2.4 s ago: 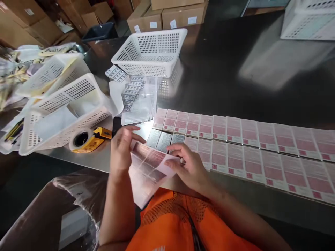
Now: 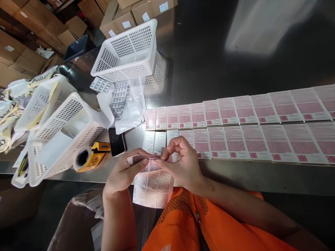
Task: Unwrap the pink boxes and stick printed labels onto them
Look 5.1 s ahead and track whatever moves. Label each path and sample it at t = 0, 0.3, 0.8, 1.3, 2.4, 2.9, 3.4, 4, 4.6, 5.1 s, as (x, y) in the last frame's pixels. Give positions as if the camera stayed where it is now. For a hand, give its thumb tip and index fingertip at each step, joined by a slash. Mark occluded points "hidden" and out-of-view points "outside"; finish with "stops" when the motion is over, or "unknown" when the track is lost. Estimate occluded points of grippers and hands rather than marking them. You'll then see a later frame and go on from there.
label backing sheet: (153, 183) (153, 180) (154, 180) (154, 176) (150, 183) (151, 184) (147, 173) (147, 175) (146, 174) (149, 192)
clear printed label: (153, 165) (152, 162) (153, 163) (152, 160) hidden hidden (149, 156) (153, 154) (149, 164) (184, 134)
clear printed label: (138, 160) (132, 158) (132, 158) (138, 151) hidden hidden (134, 155) (137, 158) (133, 151) hidden
left hand: (150, 158)/(153, 158) (143, 157)/(144, 156) (141, 157)/(144, 156) (142, 153)/(133, 144) (150, 158)/(154, 160) (151, 157)/(153, 159) (135, 154)/(126, 139) (136, 153)/(135, 153) (129, 143)/(127, 144) unknown
right hand: (157, 160)/(169, 151) (159, 159)/(167, 144) (155, 160)/(161, 157) (161, 158)/(162, 157) (155, 164)/(152, 156) (159, 157)/(154, 160) (160, 153)/(154, 152) (160, 147)/(156, 139) (156, 169)/(157, 172) (187, 136)/(194, 127)

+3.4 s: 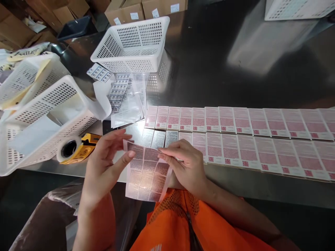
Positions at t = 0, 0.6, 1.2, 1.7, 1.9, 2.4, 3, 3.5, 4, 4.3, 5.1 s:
label backing sheet: (148, 172) (146, 174) (144, 172) (146, 192) (147, 200) (157, 188) (158, 183) (158, 183) (159, 184) (159, 184) (162, 184)
clear printed label: (151, 155) (154, 152) (148, 162) (188, 136) (188, 138) (188, 141) stops
left hand: (136, 151)/(127, 133) (137, 149)/(135, 150) (128, 138)/(126, 139) unknown
right hand: (162, 153)/(157, 151) (162, 146)/(159, 138) (155, 169)/(156, 171) (190, 138)/(198, 130) (190, 137)/(198, 130) (191, 132)/(194, 133) (189, 133)/(193, 137) (190, 133)/(193, 136) (190, 132)/(192, 136) (190, 133)/(192, 137) (185, 140)/(191, 126)

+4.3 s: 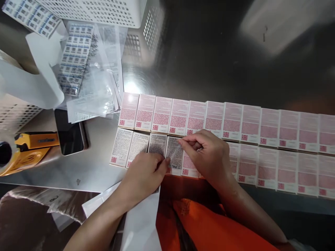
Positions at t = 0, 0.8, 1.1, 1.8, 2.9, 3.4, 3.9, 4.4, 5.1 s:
label backing sheet: (135, 218) (137, 222) (138, 227) (143, 249) outside outside outside outside (86, 196)
clear printed label: hidden hidden hidden hidden (70, 237) (60, 237) (74, 235) (71, 235) (125, 159)
left hand: (168, 158)/(165, 175) (170, 158)/(165, 176) (170, 157)/(163, 176) (165, 163)/(152, 183) (77, 220)/(82, 208) (71, 227)/(81, 205) (79, 218)/(84, 213) (32, 213)/(77, 194) (82, 137)/(78, 153)
right hand: (182, 138)/(184, 144) (175, 148)/(184, 130) (174, 151)/(181, 129) (172, 155)/(181, 132) (99, 225)/(105, 210) (83, 224)/(63, 225) (90, 221)/(84, 227) (95, 221)/(71, 230) (128, 151)/(146, 144)

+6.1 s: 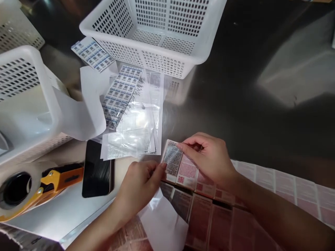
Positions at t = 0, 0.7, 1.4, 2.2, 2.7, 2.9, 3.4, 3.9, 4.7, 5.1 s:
label backing sheet: (149, 227) (152, 214) (152, 212) (153, 213) (153, 221) (145, 235) outside outside outside hidden
left hand: (166, 163)/(163, 182) (166, 162)/(160, 183) (167, 161)/(160, 182) (168, 161)/(158, 182) (168, 162)/(155, 181) (168, 167)/(148, 179) (106, 176)/(94, 213) outside outside unknown
right hand: (180, 143)/(182, 148) (178, 142)/(181, 147) (179, 142)/(183, 148) (174, 149)/(184, 133) (173, 151)/(182, 133) (171, 154)/(180, 135) outside/(167, 207) outside outside unknown

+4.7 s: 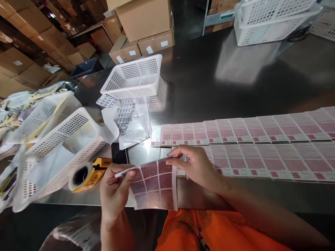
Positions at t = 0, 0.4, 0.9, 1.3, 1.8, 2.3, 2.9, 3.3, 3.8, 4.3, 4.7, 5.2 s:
label backing sheet: (153, 184) (154, 179) (154, 178) (156, 175) (147, 174) (136, 185) (147, 166) (147, 160) (150, 157) stops
clear printed label: (165, 166) (166, 160) (164, 166) (166, 156) (161, 182) (175, 129) (166, 129) (168, 132) stops
left hand: (134, 169)/(129, 170) (138, 169)/(131, 173) (139, 169)/(132, 172) (139, 167)/(131, 173) (132, 149)/(127, 153) (147, 136)/(142, 151) (165, 134)/(163, 145) (164, 136)/(161, 147) (164, 137)/(161, 146) (165, 137)/(161, 146) stops
right hand: (166, 160)/(168, 159) (171, 155)/(171, 152) (173, 152)/(172, 153) (177, 153)/(169, 150) (172, 192)/(173, 195) (174, 129)/(182, 121) (167, 120)/(171, 121) (169, 123)/(171, 125) (169, 123)/(172, 126) (169, 123)/(172, 126) (169, 123)/(172, 126) (170, 123)/(169, 118)

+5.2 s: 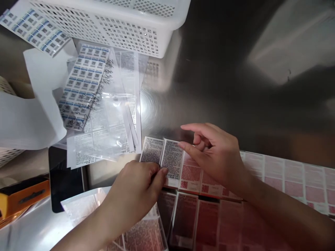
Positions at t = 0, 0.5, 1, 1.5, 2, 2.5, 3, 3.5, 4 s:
label backing sheet: (132, 230) (134, 229) (136, 227) (136, 227) (136, 226) (139, 229) (148, 243) (111, 208) (111, 206)
left hand: (166, 168)/(157, 190) (168, 168)/(158, 191) (168, 170)/(153, 192) (169, 169)/(154, 192) (168, 169)/(157, 193) (170, 171)/(161, 195) (172, 175)/(162, 200) (174, 177)/(166, 198) (176, 177)/(168, 198)
right hand: (183, 142)/(182, 130) (176, 143)/(182, 131) (174, 144)/(182, 132) (169, 153)/(178, 134) (178, 143)/(179, 135) (166, 192)/(180, 127) (172, 178)/(178, 130) (175, 175)/(176, 131) (177, 174)/(172, 139)

